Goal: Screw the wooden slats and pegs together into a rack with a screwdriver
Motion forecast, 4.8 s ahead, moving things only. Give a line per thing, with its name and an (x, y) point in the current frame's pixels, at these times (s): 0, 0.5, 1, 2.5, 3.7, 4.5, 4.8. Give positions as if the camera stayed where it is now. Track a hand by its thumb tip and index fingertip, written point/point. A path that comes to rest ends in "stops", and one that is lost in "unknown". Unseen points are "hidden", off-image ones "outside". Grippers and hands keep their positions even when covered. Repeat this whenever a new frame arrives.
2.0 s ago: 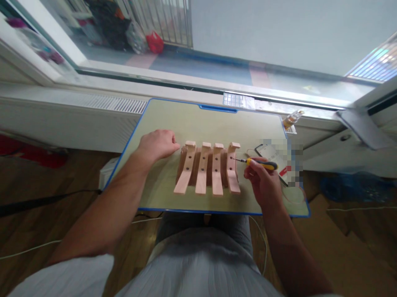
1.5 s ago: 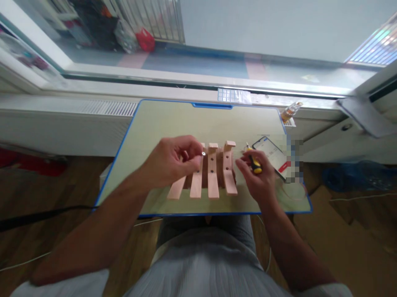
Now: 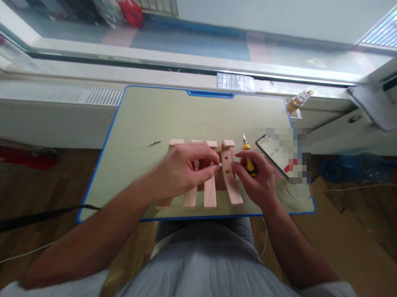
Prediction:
yellow and black screwdriver: (249, 157) (248, 162) (245, 156) (238, 155) (253, 148) (245, 147) (246, 146)
small silver screw: (220, 165) (231, 164) (229, 156) hidden (227, 158) stops
left hand: (215, 168)/(219, 169) (230, 167)/(231, 168) (227, 170)/(222, 160) (223, 170)/(218, 161) (224, 169)/(222, 157) stops
right hand: (234, 164)/(236, 159) (234, 169)/(232, 167) (234, 158)/(233, 158) (229, 160)/(226, 158) (244, 147)/(249, 150) (236, 146)/(242, 149) (237, 147)/(243, 150)

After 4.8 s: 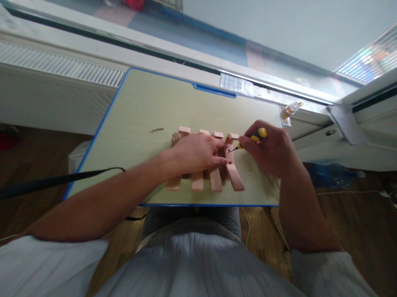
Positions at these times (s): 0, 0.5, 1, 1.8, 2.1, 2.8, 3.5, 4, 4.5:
left hand: (226, 161)/(225, 150) (226, 162)/(224, 150) (227, 94)/(228, 87) (226, 166)/(232, 159) stops
right hand: (243, 139)/(247, 142) (243, 138)/(248, 142) (246, 133)/(249, 136) (244, 133)/(249, 139) (245, 133)/(250, 140) (244, 132)/(249, 140) (240, 132)/(248, 140) (238, 130)/(248, 142) (232, 129)/(243, 138)

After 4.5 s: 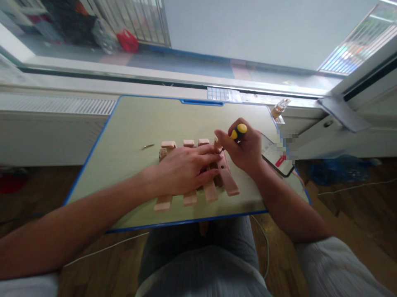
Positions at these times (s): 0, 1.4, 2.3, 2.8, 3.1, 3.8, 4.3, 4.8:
yellow and black screwdriver: (234, 136) (230, 136) (227, 134) (227, 131) (228, 134) (233, 134) stops
left hand: (219, 170)/(224, 162) (234, 125)/(231, 127) (234, 130)/(226, 126) (233, 132)/(234, 124) (235, 128)/(229, 124) (239, 132)/(234, 124) (235, 129)/(240, 126) (239, 129)/(238, 124)
right hand: (217, 132)/(231, 140) (211, 139)/(222, 143) (215, 147)/(225, 145) (217, 147)/(228, 144) (214, 148)/(232, 142) (219, 146)/(235, 142) (224, 146)/(226, 139) (219, 149)/(234, 139)

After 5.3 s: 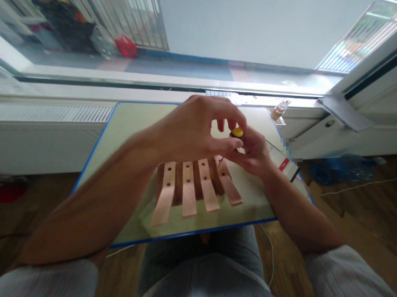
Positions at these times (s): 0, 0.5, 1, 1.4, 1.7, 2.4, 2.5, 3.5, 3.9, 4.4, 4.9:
yellow and black screwdriver: (233, 140) (232, 142) (234, 141) (234, 144) (237, 141) (239, 151) (241, 146) (237, 141) (237, 140) (231, 144) (232, 144)
left hand: (235, 142)/(243, 135) (237, 137)/(240, 137) (240, 142)/(236, 134) (237, 141)/(240, 140) (241, 145)/(245, 138) (243, 148)/(250, 151) (245, 150)/(250, 149) (242, 139)/(245, 137) (239, 140)/(248, 140) (240, 138)/(239, 135) (235, 140)/(247, 143)
right hand: (220, 156)/(231, 148) (224, 152)/(225, 146) (218, 154)/(240, 149) (225, 156)/(229, 153) (224, 157)/(233, 149) (230, 165)/(233, 153) (229, 164)/(233, 152) (221, 154)/(231, 144) (225, 156)/(231, 148) (222, 159)/(228, 149) (225, 159)/(227, 143)

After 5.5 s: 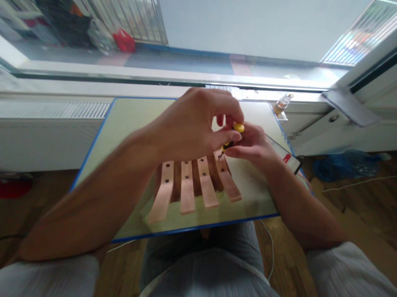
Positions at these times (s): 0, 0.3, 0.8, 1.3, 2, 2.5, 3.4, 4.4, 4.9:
left hand: (241, 135)/(243, 134) (238, 136)/(246, 138) (241, 135)/(239, 135) (237, 137)/(248, 138) (237, 136)/(241, 136) (240, 138)/(236, 131) (237, 140)/(243, 133) (234, 135)/(238, 135) (239, 136)/(235, 135)
right hand: (223, 155)/(227, 140) (226, 153)/(229, 144) (219, 154)/(229, 137) (224, 154)/(228, 137) (226, 152)/(227, 147) (221, 156)/(229, 141) (221, 154)/(230, 150) (221, 152)/(225, 142) (216, 153)/(232, 141)

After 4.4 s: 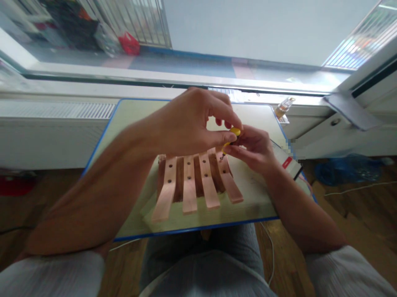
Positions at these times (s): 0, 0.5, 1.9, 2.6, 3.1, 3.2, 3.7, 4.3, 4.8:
right hand: (223, 153)/(227, 143) (219, 154)/(234, 143) (227, 153)/(227, 147) (219, 156)/(231, 144) (225, 152)/(228, 147) (225, 153)/(229, 146) (220, 157)/(235, 146) stops

